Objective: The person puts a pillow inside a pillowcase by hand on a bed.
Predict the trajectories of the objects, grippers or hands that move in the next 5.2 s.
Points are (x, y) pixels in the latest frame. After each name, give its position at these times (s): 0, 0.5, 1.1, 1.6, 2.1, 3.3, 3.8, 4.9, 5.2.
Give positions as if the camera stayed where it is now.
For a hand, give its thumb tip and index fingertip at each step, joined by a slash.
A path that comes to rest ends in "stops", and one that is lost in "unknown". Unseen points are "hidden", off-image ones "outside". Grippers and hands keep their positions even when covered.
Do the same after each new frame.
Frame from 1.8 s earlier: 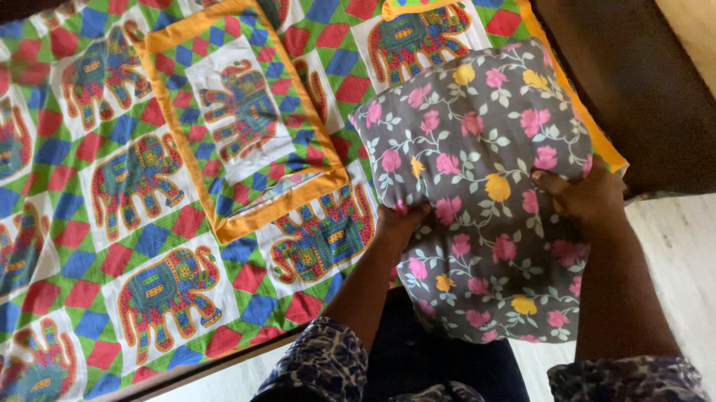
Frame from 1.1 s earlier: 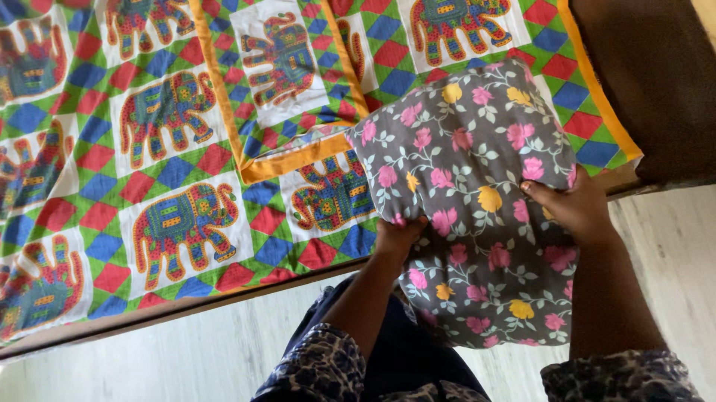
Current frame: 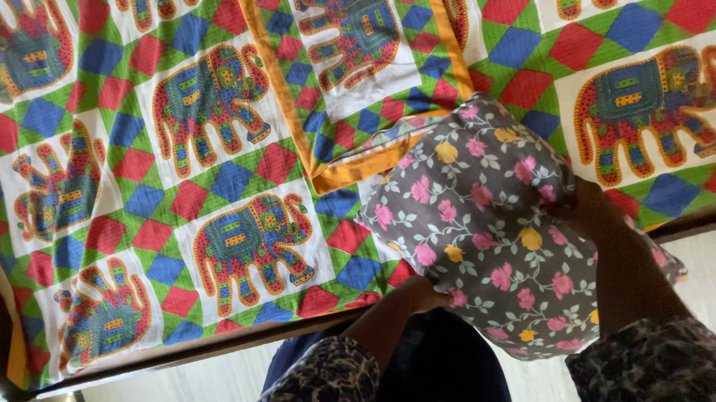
grey floral pillow: (503, 229) (510, 221) (467, 202) (468, 189) (452, 155) (449, 181) (446, 176) (431, 179) (439, 169)
elephant-print pillowcase with orange border: (352, 54) (352, 54) (347, 62) (346, 56) (357, 23) outside (337, 19) (321, 47) (315, 44)
left hand: (450, 303)/(432, 294) (418, 199)/(415, 194) (410, 122)/(411, 112) (411, 91)/(409, 87) (420, 43)/(420, 46) (391, 99)/(395, 85) (310, 140)/(306, 129) (315, 164)/(309, 155) (334, 147)/(334, 137)
right hand: (543, 210)/(550, 183) (489, 173)/(488, 153) (453, 139)/(475, 100) (444, 136)/(460, 118) (460, 123)/(464, 87) (406, 99)/(422, 93) (415, 99)/(428, 82) (401, 109)/(411, 77) (355, 166)/(358, 140)

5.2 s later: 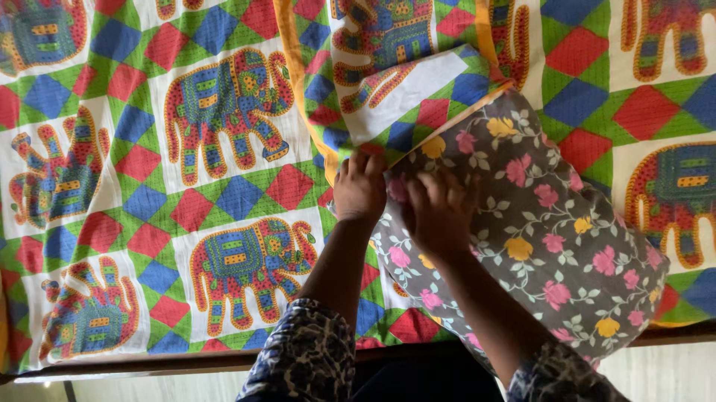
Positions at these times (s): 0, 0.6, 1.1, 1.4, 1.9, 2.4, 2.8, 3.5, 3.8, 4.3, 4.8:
grey floral pillow: (509, 229) (497, 221) (499, 216) (495, 207) (496, 205) (511, 213) (517, 216) (528, 221) (530, 219) (536, 224) (538, 229)
elephant-print pillowcase with orange border: (392, 61) (380, 68) (392, 79) (386, 81) (394, 94) (401, 118) (405, 113) (403, 92) (406, 89) (416, 84) (413, 77)
left hand: (377, 174)/(379, 162) (335, 181)/(327, 172) (330, 183)/(320, 175) (341, 199)/(335, 189) (347, 200)/(347, 193) (361, 230)/(364, 228) (372, 236)/(367, 221) (417, 173)/(418, 155) (431, 164)/(430, 158) (456, 167)/(449, 159) (471, 134)/(466, 127)
right hand: (402, 203)/(411, 175) (358, 241)/(361, 188) (370, 213)/(363, 180) (386, 202)/(372, 166) (385, 202)/(373, 174) (382, 209)/(381, 191) (378, 216)/(379, 192) (413, 222)/(429, 163) (418, 213)/(435, 163) (423, 212)/(439, 167) (441, 199)/(457, 154)

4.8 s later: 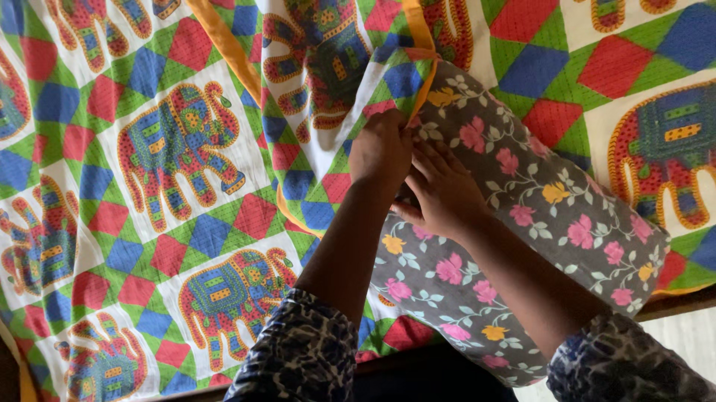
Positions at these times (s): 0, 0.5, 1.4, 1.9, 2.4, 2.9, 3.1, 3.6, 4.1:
grey floral pillow: (498, 218) (496, 209) (477, 217) (484, 218) (482, 252) (490, 261) (492, 269) (479, 264) (488, 264)
elephant-print pillowcase with orange border: (330, 84) (330, 82) (324, 67) (322, 64) (358, 64) (362, 79) (360, 85) (363, 89) (359, 94)
left hand: (409, 128)/(403, 121) (423, 130)/(418, 125) (431, 96)/(425, 90) (423, 64)/(420, 49) (497, 129)/(495, 121) (418, 182)/(412, 163) (384, 208)/(380, 196) (326, 231)/(315, 222) (338, 249)/(331, 240)
right hand: (393, 206)/(396, 156) (397, 206)/(399, 161) (417, 165)/(414, 147) (442, 136)/(457, 111) (441, 152)/(452, 135) (465, 149)/(464, 147) (460, 165)/(457, 161) (463, 167)/(486, 152) (374, 259)/(386, 223)

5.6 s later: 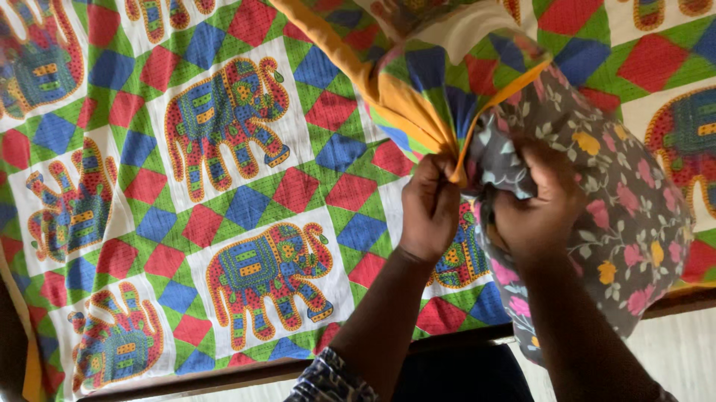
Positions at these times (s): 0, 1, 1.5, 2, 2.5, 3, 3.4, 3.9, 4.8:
grey floral pillow: (576, 190) (544, 176) (525, 168) (540, 169) (517, 173) (514, 172) (526, 194) (527, 208) (489, 211)
elephant-print pillowcase with orange border: (447, 67) (449, 74) (378, 76) (392, 66) (409, 45) (395, 40) (395, 35) (431, 51) (410, 70)
left hand: (445, 182)/(448, 176) (456, 233)/(453, 207) (397, 236)/(386, 224) (403, 201)/(395, 190) (431, 140)/(432, 118) (466, 62)/(473, 45) (481, 62)/(484, 46) (520, 77)/(522, 68) (364, 189)/(362, 176)
right hand: (492, 175)/(510, 143) (440, 199)/(459, 171) (390, 226)/(395, 203) (455, 192)/(454, 150) (529, 104)/(544, 62) (538, 80)/(523, 73) (503, 141)/(509, 124) (489, 141)/(485, 119) (489, 132)/(493, 120)

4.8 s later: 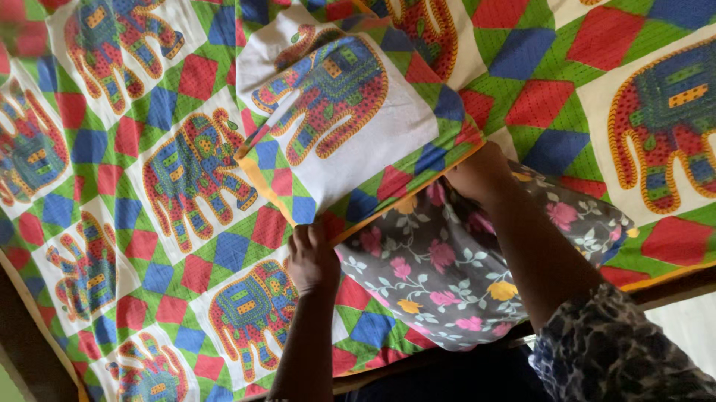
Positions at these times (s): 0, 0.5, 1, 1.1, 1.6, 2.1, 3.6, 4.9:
grey floral pillow: (453, 240) (457, 237) (460, 252) (460, 263) (482, 253) (479, 241) (396, 282) (377, 282)
elephant-print pillowcase with orange border: (347, 112) (345, 123) (340, 130) (340, 133) (343, 139) (334, 129) (287, 136) (292, 123)
left hand: (324, 237)/(318, 226) (360, 270)/(354, 266) (356, 269)/(352, 261) (359, 273)/(354, 263) (366, 279)/(360, 267) (364, 280)/(356, 267) (351, 312)/(341, 307) (361, 198)/(365, 181)
right hand: (440, 159)/(442, 146) (443, 138)/(452, 119) (440, 182)/(467, 146) (430, 201)/(452, 162) (371, 288)/(390, 244) (379, 280)/(366, 262) (370, 222)/(377, 210) (389, 227)/(400, 180)

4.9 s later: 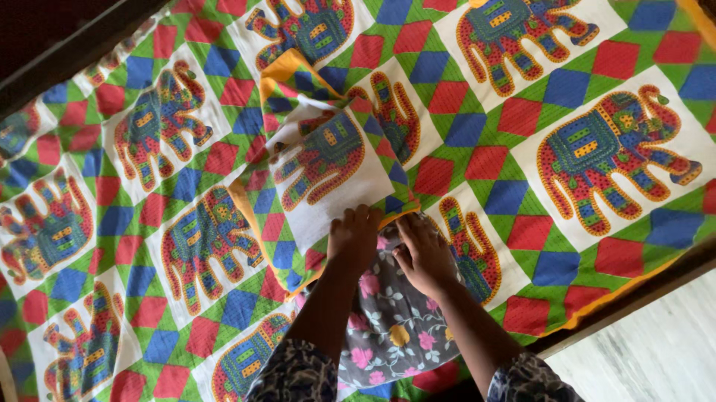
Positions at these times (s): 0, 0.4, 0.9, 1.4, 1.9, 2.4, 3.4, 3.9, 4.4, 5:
grey floral pillow: (386, 301) (411, 300) (365, 308) (376, 303) (368, 307) (380, 323) (342, 356) (262, 366) (276, 348) (277, 245)
elephant-print pillowcase with orange border: (324, 173) (322, 173) (324, 180) (330, 175) (329, 176) (340, 187) (272, 219) (199, 239) (211, 237) (179, 139)
left hand: (372, 227)/(375, 214) (415, 206)/(414, 199) (435, 259)/(431, 255) (368, 273)/(361, 259) (282, 296)/(267, 278) (313, 323)/(315, 318) (332, 298)/(293, 285) (224, 342)/(169, 333) (213, 351)/(168, 345) (180, 275)/(164, 258)
right hand: (394, 255)/(400, 216) (413, 255)/(426, 219) (389, 264)/(397, 252) (401, 253)/(403, 246) (400, 254)/(405, 239) (422, 259)/(422, 266) (317, 320)/(313, 292) (295, 322)/(281, 316) (312, 271)/(316, 278) (320, 147)/(318, 151)

